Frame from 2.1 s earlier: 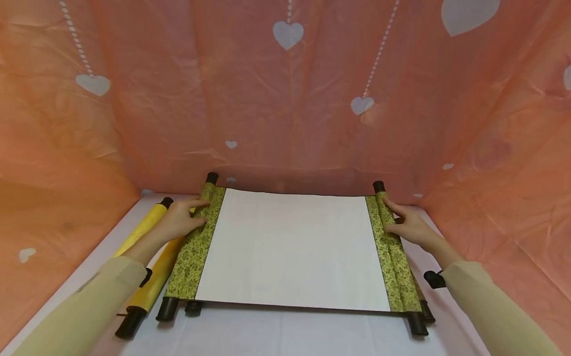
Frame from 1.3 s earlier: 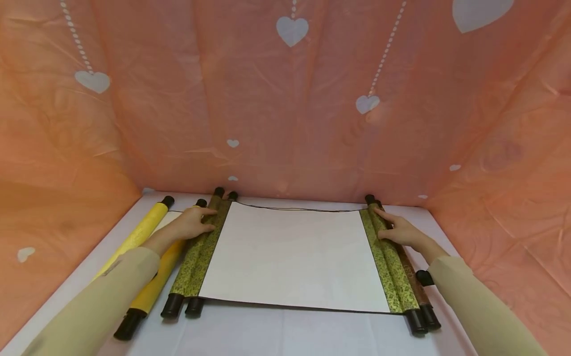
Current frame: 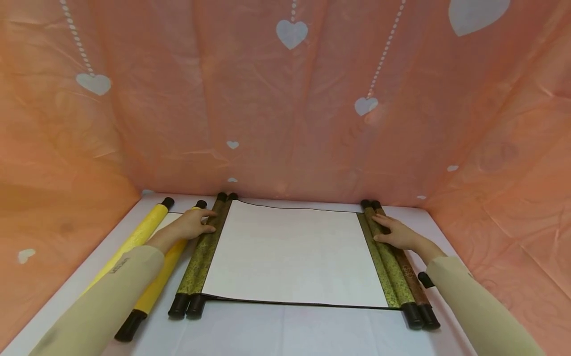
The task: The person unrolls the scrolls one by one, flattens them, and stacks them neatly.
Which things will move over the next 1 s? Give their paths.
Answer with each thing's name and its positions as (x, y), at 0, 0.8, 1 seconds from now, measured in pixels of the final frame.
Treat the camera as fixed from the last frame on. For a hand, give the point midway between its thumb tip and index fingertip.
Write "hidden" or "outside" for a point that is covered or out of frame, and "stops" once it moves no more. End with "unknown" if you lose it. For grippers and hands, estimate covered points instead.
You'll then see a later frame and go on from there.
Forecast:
left hand: (213, 223) (206, 233) (198, 234)
right hand: (368, 227) (335, 227) (306, 230)

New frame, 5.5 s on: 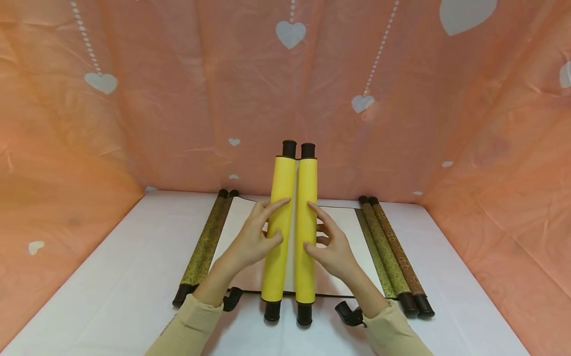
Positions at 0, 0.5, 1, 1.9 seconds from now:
right hand: (302, 223) (301, 222) (310, 219) (319, 215)

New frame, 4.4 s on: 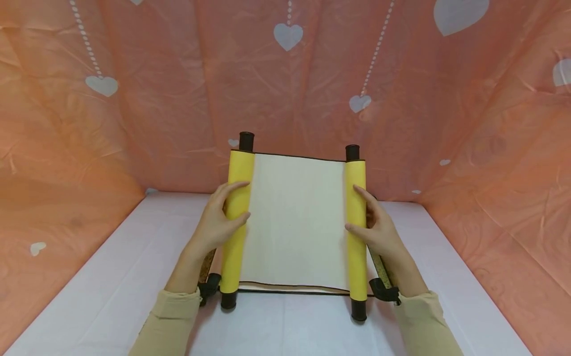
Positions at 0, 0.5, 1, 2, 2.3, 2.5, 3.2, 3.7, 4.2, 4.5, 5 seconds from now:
yellow scroll: (295, 222) (297, 224) (297, 222) (299, 227) (298, 226) (298, 227) (294, 230) (292, 233) stops
left hand: (245, 198) (233, 196) (238, 196) (226, 198) (226, 199) (223, 199) (209, 204) (202, 203) (204, 202) (192, 199) (190, 199)
right hand: (346, 205) (357, 208) (353, 208) (369, 208) (365, 208) (367, 209) (379, 213) (383, 211) (382, 213) (389, 212) (387, 214)

